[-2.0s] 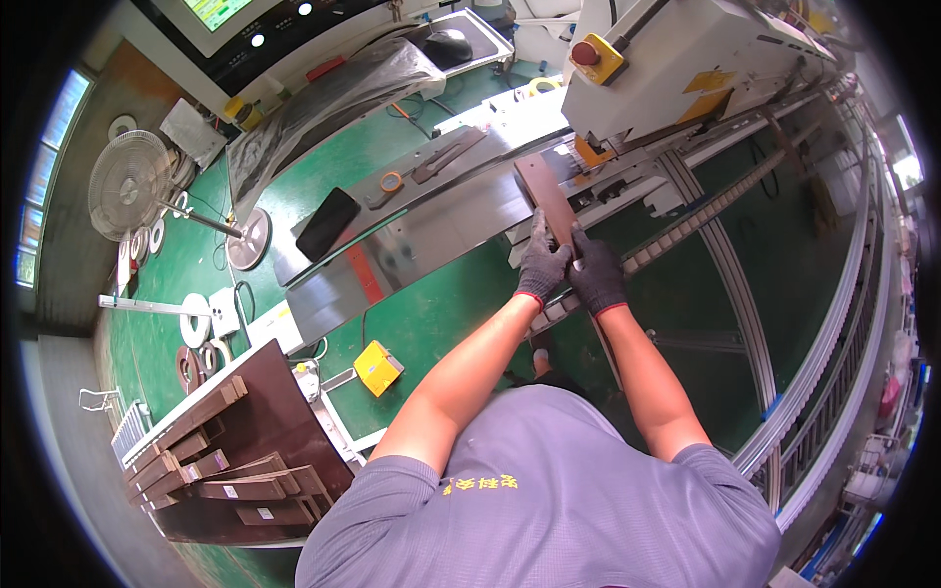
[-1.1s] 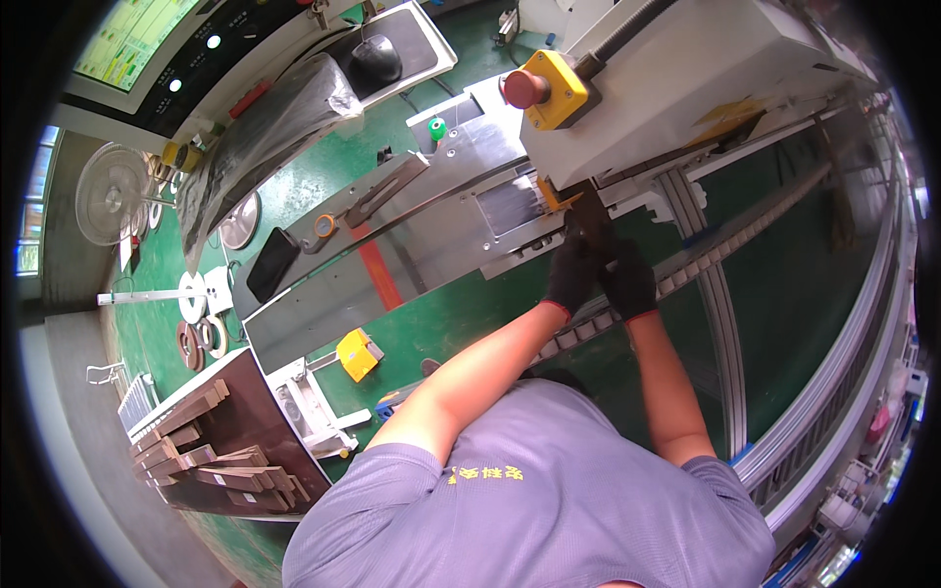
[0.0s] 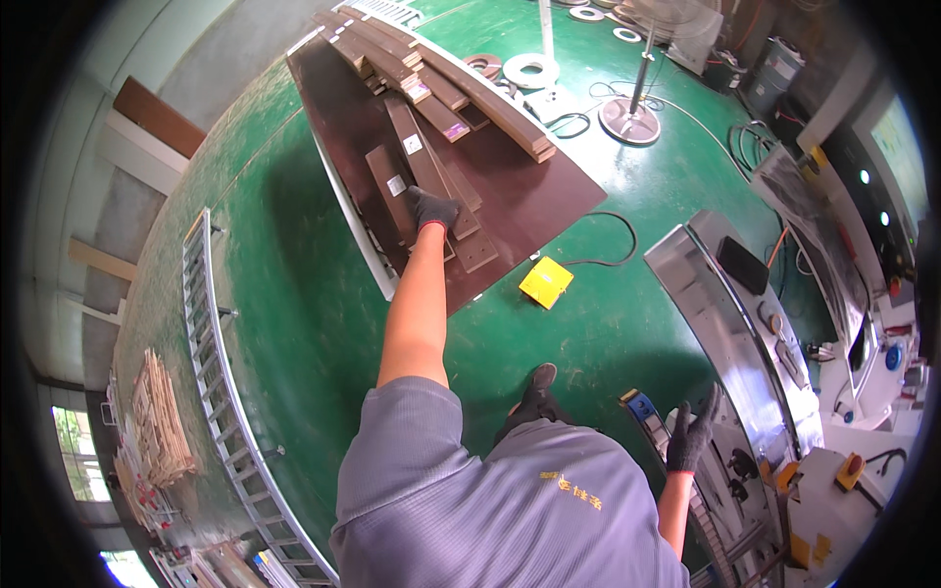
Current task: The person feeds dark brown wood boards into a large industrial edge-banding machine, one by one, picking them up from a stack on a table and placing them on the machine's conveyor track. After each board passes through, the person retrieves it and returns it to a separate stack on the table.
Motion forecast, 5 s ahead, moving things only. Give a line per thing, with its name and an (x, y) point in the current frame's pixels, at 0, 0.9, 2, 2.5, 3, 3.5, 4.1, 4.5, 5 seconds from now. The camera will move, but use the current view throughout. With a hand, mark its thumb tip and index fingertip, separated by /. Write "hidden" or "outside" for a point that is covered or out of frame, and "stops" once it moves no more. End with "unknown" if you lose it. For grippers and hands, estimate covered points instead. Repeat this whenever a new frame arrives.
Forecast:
narrow dark brown wood board with white label: (416, 153) (759, 361) (777, 471) (765, 516) (752, 569) hidden hidden hidden hidden
narrow dark brown wood board with white label: hidden (428, 170) (428, 170) (428, 170) (428, 170) (439, 195) (576, 298) (734, 399) (762, 465)
left hand: (449, 205)/(404, 193) (724, 380)/(722, 382) (730, 487)/(751, 453) (742, 520)/(757, 507) (603, 238)/(583, 221) (478, 259)/(461, 244) (544, 270)/(566, 283) (714, 373)/(715, 372) (721, 473)/(746, 438)
right hand: (685, 406)/(715, 385) (680, 436)/(732, 420) (719, 493)/(734, 494) (732, 526)/(743, 526) (706, 477)/(732, 468) (610, 347)/(627, 314) (636, 379)/(640, 363) (641, 492)/(689, 478) (685, 495)/(719, 497)

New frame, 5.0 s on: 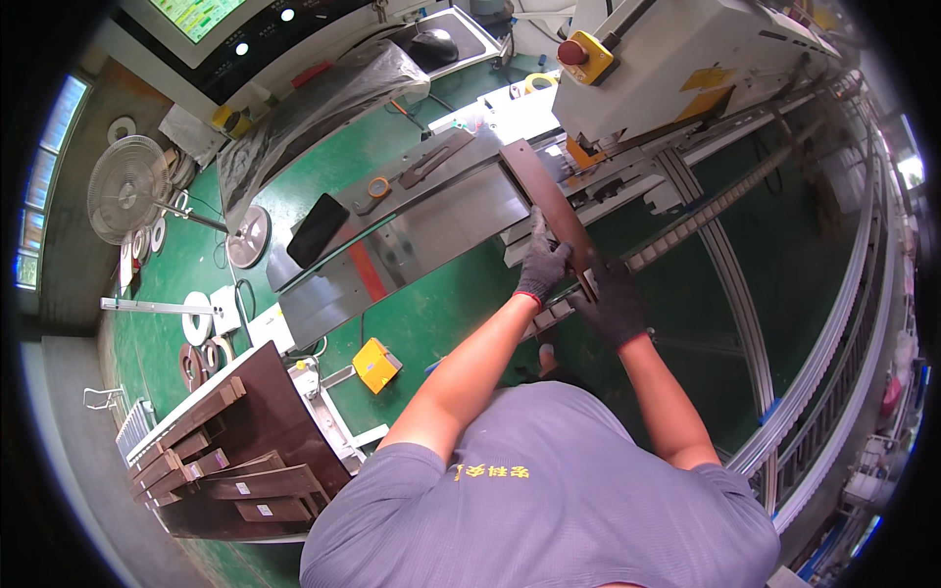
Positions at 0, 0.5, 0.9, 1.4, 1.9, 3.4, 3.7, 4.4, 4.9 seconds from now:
narrow dark brown wood board with white label: (553, 213) (560, 182) (611, 180) (666, 154) (724, 181) hidden hidden hidden hidden
long dark brown wood board with white label: (254, 487) (254, 487) (254, 487) (254, 487) (254, 487) (555, 306) (578, 270) (660, 222) (685, 182)
left hand: (569, 245)/(534, 206) (583, 230)/(546, 193) (619, 225)/(602, 201) (664, 180)/(652, 164) (299, 455)/(301, 467) (541, 259)/(494, 221) (553, 240)/(516, 201) (633, 215)/(616, 193) (562, 186)/(558, 177)
right hand: (582, 299)/(597, 253) (578, 245)/(581, 212) (620, 232)/(622, 211) (673, 183)/(675, 165) (561, 228)/(557, 203) (617, 346)/(617, 335) (633, 332)/(630, 319) (688, 293)/(687, 292) (699, 235)/(702, 221)

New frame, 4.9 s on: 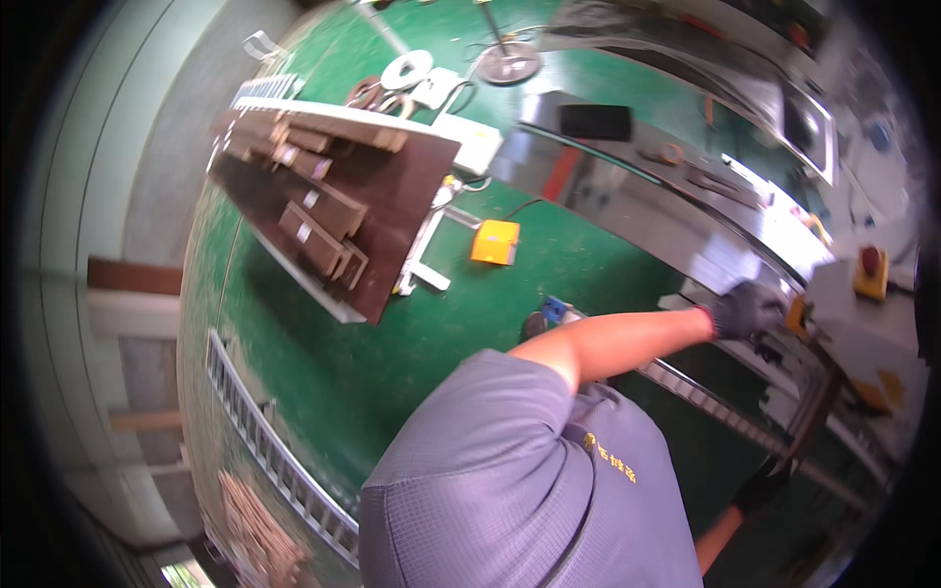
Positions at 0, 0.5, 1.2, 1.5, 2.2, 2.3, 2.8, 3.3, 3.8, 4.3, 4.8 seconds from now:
long dark brown wood board with white label: (816, 413) (800, 452) hidden hidden hidden hidden hidden hidden hidden hidden hidden
wide dark brown wood board with white label: (310, 240) (307, 255) (376, 238) (473, 215) (745, 318) (750, 313) (776, 322) (809, 361) (829, 416) hidden hidden
wide dark brown wood board with white label: hidden hidden (308, 254) (308, 254) (308, 254) (308, 254) (308, 254) (308, 254) (308, 254) (331, 257) (357, 243)
left hand: (766, 311)/(771, 302) (336, 275)/(324, 288) (439, 264)/(438, 252) (486, 226)/(495, 213) (576, 312)/(587, 284) (578, 314)/(586, 288) (581, 306)/(584, 292) (623, 322)/(628, 309) (377, 253)/(360, 256) (357, 291)/(355, 291) (410, 270)/(407, 261)
right hand: (775, 454)/(786, 448) (656, 321)/(669, 296) (490, 294)/(474, 232) (573, 304)/(589, 251) (697, 358)/(739, 355) (707, 348)/(750, 346) (735, 353)/(768, 354) (781, 380)/(805, 378) (811, 377)/(829, 376) (620, 286)/(644, 252) (472, 289)/(463, 222)

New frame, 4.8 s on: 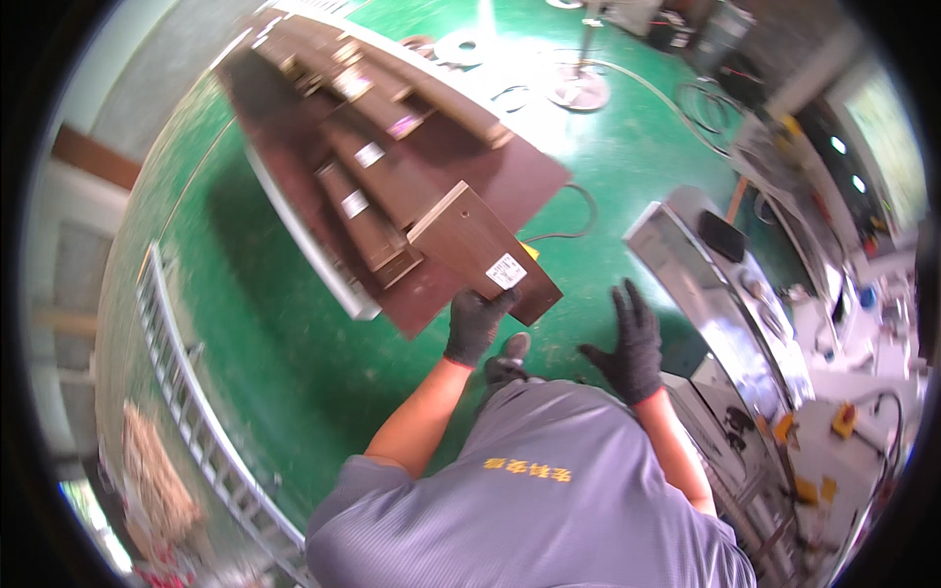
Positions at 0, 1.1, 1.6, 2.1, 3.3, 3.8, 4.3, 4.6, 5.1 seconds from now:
wide dark brown wood board with white label: (485, 253) (746, 437) (757, 444) (772, 426) hidden hidden hidden hidden hidden
wide dark brown wood board with white label: (360, 213) (360, 213) (360, 213) (360, 213) (360, 216) (394, 274) (631, 237) (724, 361) (753, 409)
left hand: (516, 300)/(509, 286) (740, 417)/(755, 382) (721, 418)/(730, 389) (733, 445)/(743, 426) (379, 242)/(357, 252) (409, 297)/(410, 290) (647, 332)/(646, 315) (702, 379)/(707, 355) (720, 433)/(735, 397)
right hand: (590, 349)/(622, 288) (689, 466)/(720, 464) (699, 470)/(731, 470) (717, 445)/(738, 447) (692, 387)/(714, 364) (651, 334)/(666, 302) (638, 332)/(681, 291) (677, 415)/(716, 399) (710, 441)/(734, 440)

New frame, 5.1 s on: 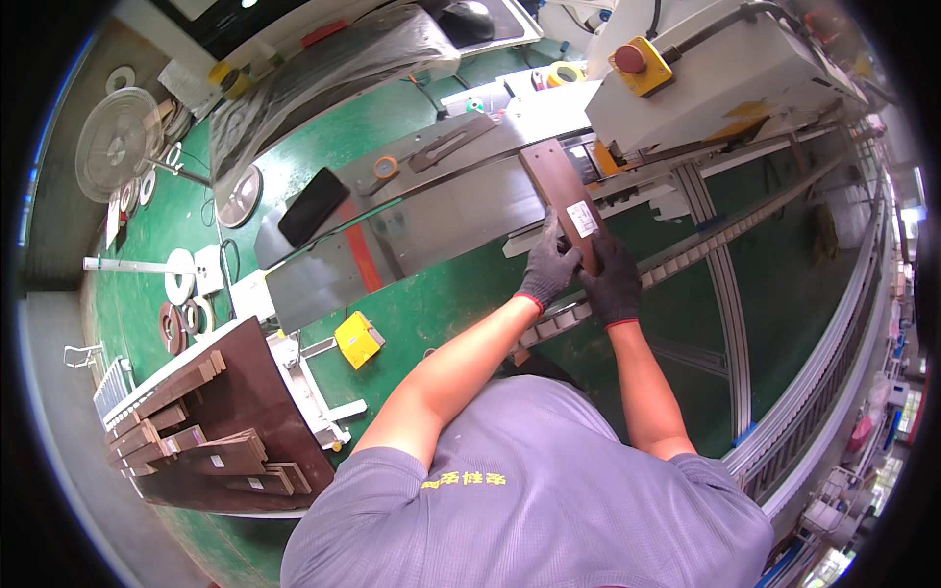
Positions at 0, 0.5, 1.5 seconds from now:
wide dark brown wood board with white label: (566, 203) (631, 194) hidden
left hand: (578, 253)/(548, 209) (627, 231)/(606, 196) (278, 474)/(281, 486)
right hand: (581, 270)/(599, 236) (626, 245)/(643, 218) (575, 248)/(581, 217)

